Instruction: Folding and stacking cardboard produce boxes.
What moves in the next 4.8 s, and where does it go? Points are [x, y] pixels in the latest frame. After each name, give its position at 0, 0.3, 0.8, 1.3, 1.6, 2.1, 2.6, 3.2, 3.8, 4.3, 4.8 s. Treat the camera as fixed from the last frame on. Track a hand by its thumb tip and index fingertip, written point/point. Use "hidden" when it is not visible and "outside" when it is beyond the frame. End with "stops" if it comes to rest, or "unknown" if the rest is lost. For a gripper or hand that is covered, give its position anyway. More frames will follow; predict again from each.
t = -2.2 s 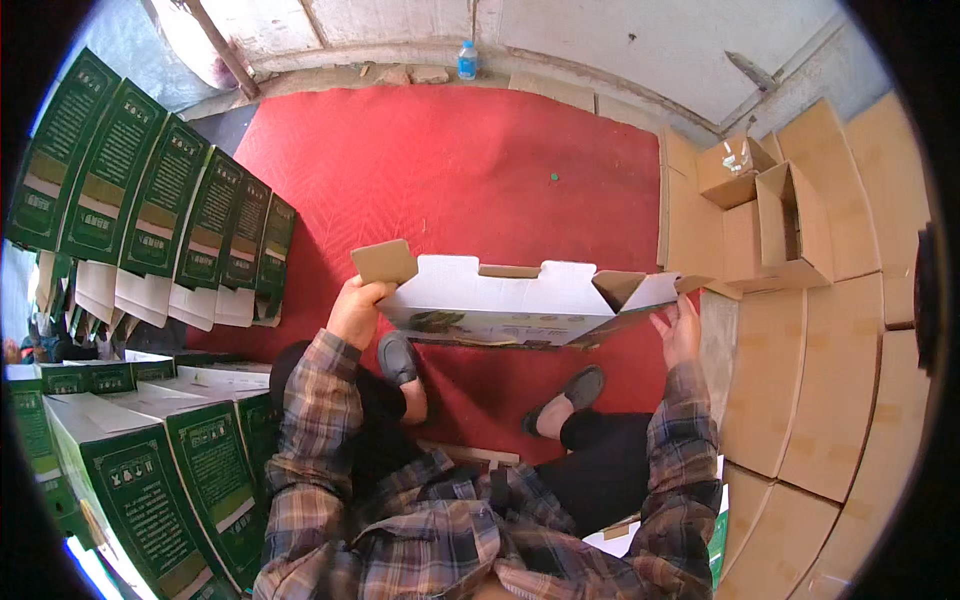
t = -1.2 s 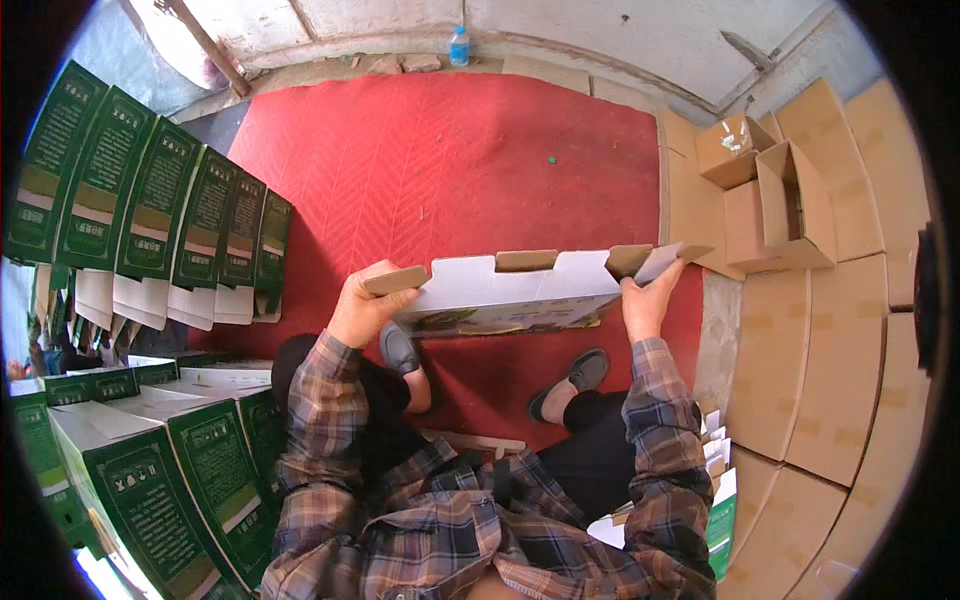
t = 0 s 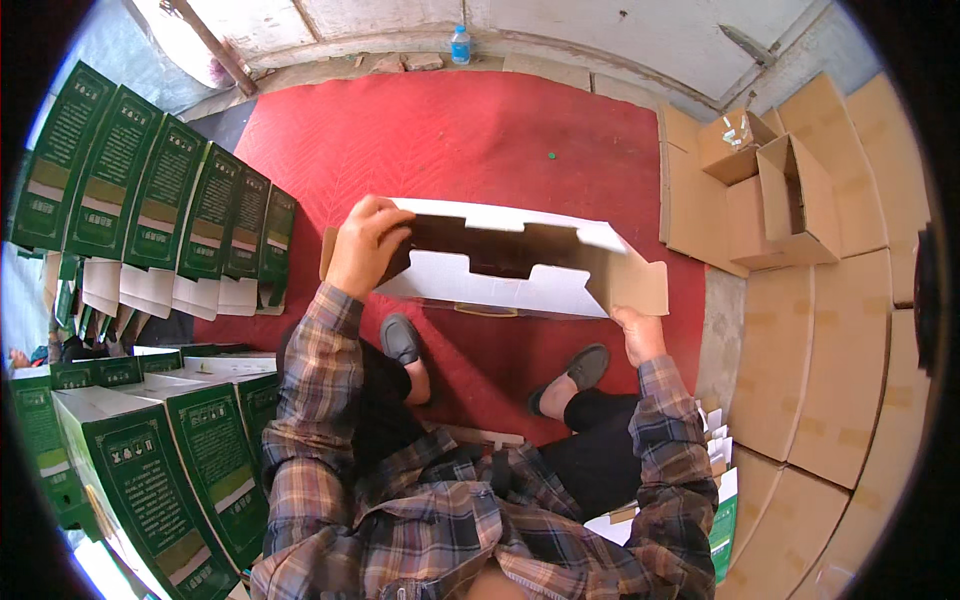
green and white radish box: [498, 267] [491, 268] [481, 278] [482, 265] [482, 257] [490, 250] [489, 257] [492, 311] [516, 231] [504, 271] [499, 285]
left hand: [401, 223]/[407, 209] [405, 284]/[407, 252] [434, 318]/[425, 254] [337, 263]/[312, 221] [432, 307]/[414, 244] [445, 290]/[437, 242] [448, 306]/[440, 261] [380, 246]/[403, 260] [368, 238]/[388, 233] [389, 254]/[405, 254] [414, 282]/[408, 254]
right hand: [614, 306]/[618, 286] [614, 305]/[616, 287] [589, 300]/[596, 259] unknown

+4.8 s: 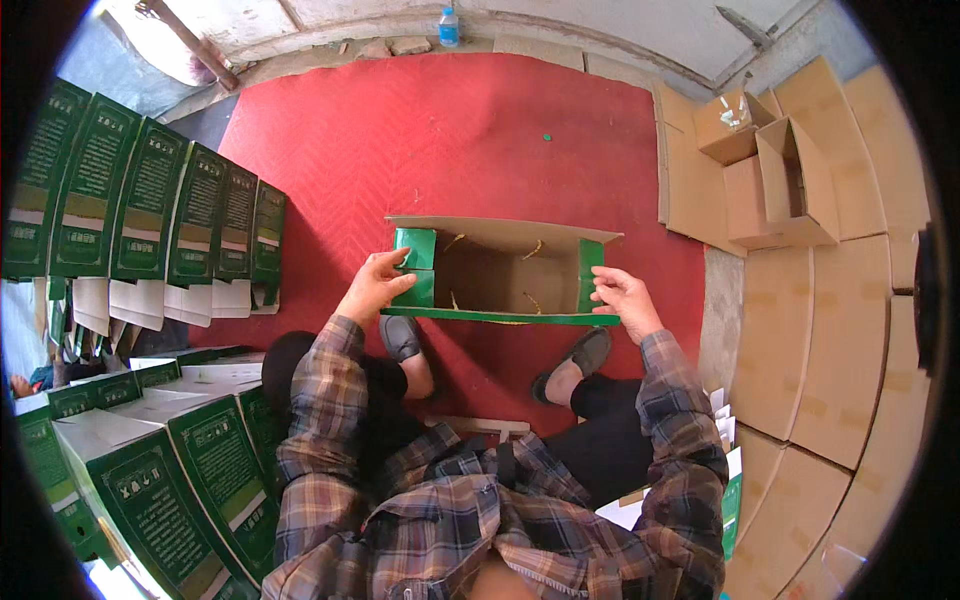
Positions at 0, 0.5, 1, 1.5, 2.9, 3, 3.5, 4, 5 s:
green and white radish box: [502, 274] [506, 270] [505, 268] [504, 269] [482, 129] [463, 78] [97, 330] hidden hidden
left hand: [415, 274]/[407, 246] [423, 265]/[412, 238] [444, 309]/[450, 257] [445, 304]/[452, 259] [445, 236]/[382, 194] [401, 222]/[345, 184] unknown
right hand: [600, 282]/[596, 266] [595, 277]/[601, 258] [573, 317]/[572, 264] [573, 316]/[570, 264] [652, 215]/[660, 184] [636, 246]/[652, 175] [383, 345]/outside unknown

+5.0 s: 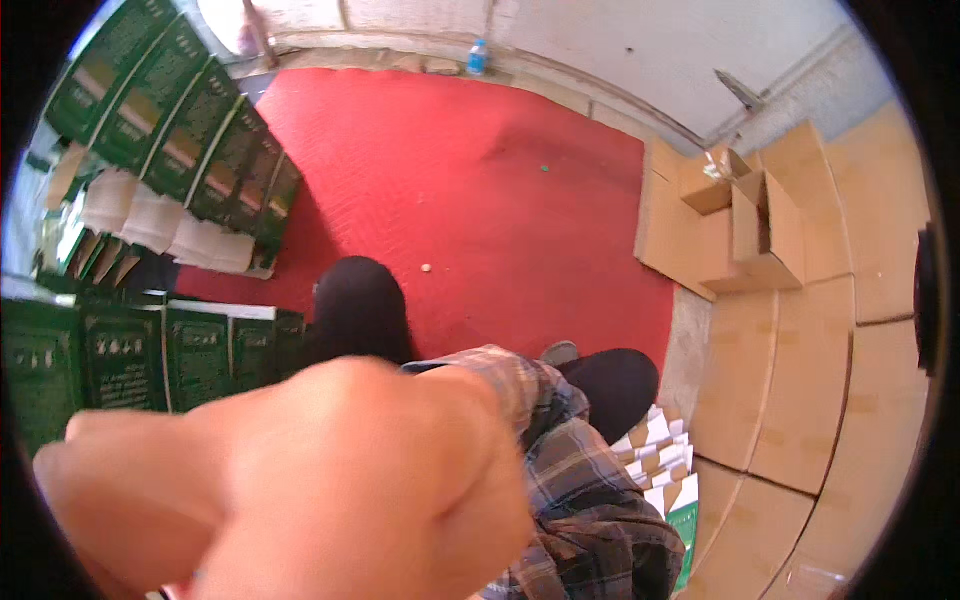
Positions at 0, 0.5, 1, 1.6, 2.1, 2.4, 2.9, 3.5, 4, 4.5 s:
green and white radish box: [675, 517] [675, 517] [675, 517] [675, 517] [675, 517] [675, 517] [675, 517] [675, 517] [675, 517] [622, 542]
stack of green produce boxes: [187, 352] [187, 352] [187, 352] [167, 360] [170, 365] [171, 362] [178, 374] [134, 346] stops
left hand: [151, 544]/[132, 538] [281, 372]/[280, 351] [335, 392]/[321, 377] [334, 395]/[317, 384] [331, 394]/[313, 383] [325, 390]/[307, 377] [315, 391]/[299, 377] [291, 388]/[268, 380] [298, 311]/[297, 300] [445, 262]/[467, 236]
right hand: outside [217, 535]/[216, 573] [264, 467]/[238, 467] [258, 389]/[242, 384] [301, 366]/[285, 365] [335, 344]/[316, 338] [539, 294]/[529, 290] [632, 309]/[624, 303] [697, 385]/[695, 380] [554, 519]/[549, 519]

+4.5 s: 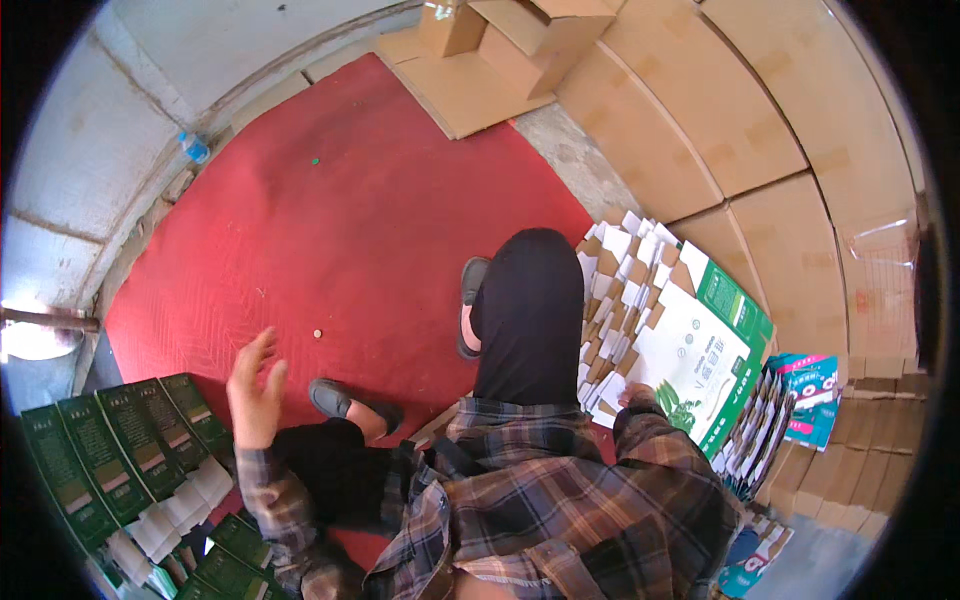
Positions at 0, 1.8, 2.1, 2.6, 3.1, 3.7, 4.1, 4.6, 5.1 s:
green and white radish box: [693, 345] [259, 278] [209, 380] [242, 329] [265, 343] [252, 344] [239, 328] [240, 326] [250, 332]
left hand: [279, 363]/[268, 329] [246, 342]/[212, 333] [199, 396]/[190, 384] [198, 377]/[212, 361] [242, 377]/[236, 364] [238, 372]/[235, 355] [196, 386]/[180, 379] [218, 354]/[190, 332] [285, 388]/[251, 346]
right hand: [623, 381]/[620, 385] [551, 209]/[513, 201] [470, 145]/[447, 179] [456, 130]/[446, 142] [416, 144]/[426, 136] [397, 183]/[411, 123] [408, 213]/[380, 174] [412, 219]/[384, 180] [397, 220]/[373, 175]

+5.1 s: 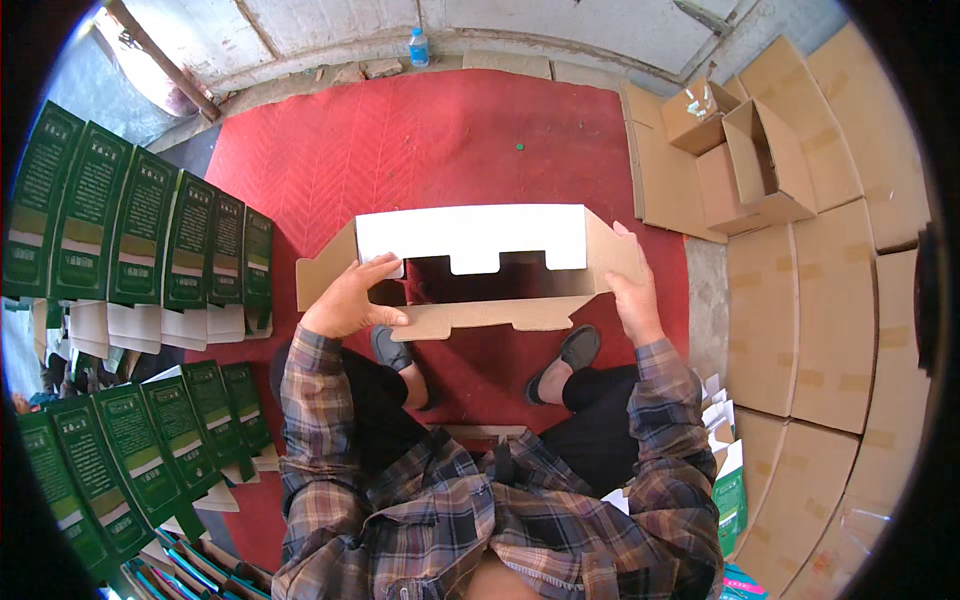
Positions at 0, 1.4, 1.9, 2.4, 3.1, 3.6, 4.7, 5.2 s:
green and white radish box: [473, 270] [471, 252] [475, 261] [475, 266] [487, 254] [488, 273] [479, 280] [479, 279]
left hand: [406, 320]/[395, 257] [415, 281]/[417, 246] [445, 304]/[428, 266] [438, 305]/[424, 272] [350, 244]/[370, 241] [370, 264]/[384, 274] [403, 321]/[396, 276] [407, 280]/[396, 260]
right hand: [608, 270]/[616, 220] [541, 287]/[546, 237] [540, 304]/[544, 261] [544, 301]/[551, 263] [623, 248]/[599, 251] [602, 271]/[589, 266] [579, 256]/[572, 256] [551, 307]/[558, 264]

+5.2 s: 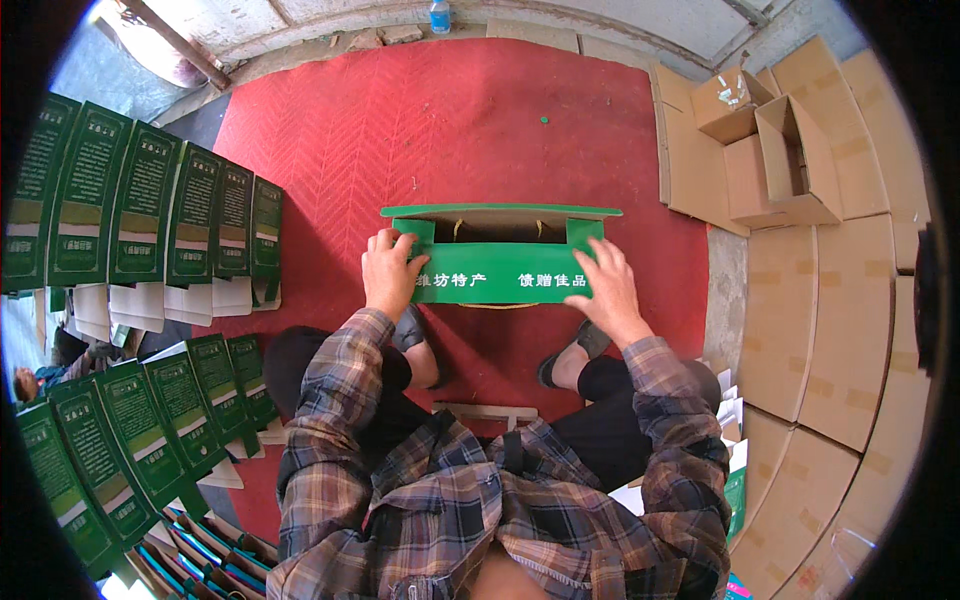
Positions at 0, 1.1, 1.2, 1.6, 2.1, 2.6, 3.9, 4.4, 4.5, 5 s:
green and white radish box: [499, 258] [499, 255] [502, 255] [503, 257] [501, 250] [486, 199] [326, 392] [315, 395] [316, 395] [309, 401]
left hand: [423, 255]/[413, 234] [450, 294]/[446, 249] [452, 295]/[446, 250] [454, 300]/[451, 248] [462, 297]/[467, 246] [456, 256]/[435, 200] [343, 437]/[353, 423] [331, 431]/[341, 418] [331, 433]/[341, 420] [319, 436]/[332, 419]
right hand: [574, 291]/[584, 246] [571, 289]/[570, 246] [573, 290]/[571, 247] [570, 299]/[568, 251] [572, 299]/[569, 243] [637, 235]/[647, 197] [596, 240]/[592, 211] [595, 252]/[590, 226] [596, 253]/[590, 226] [656, 242]/[652, 216]

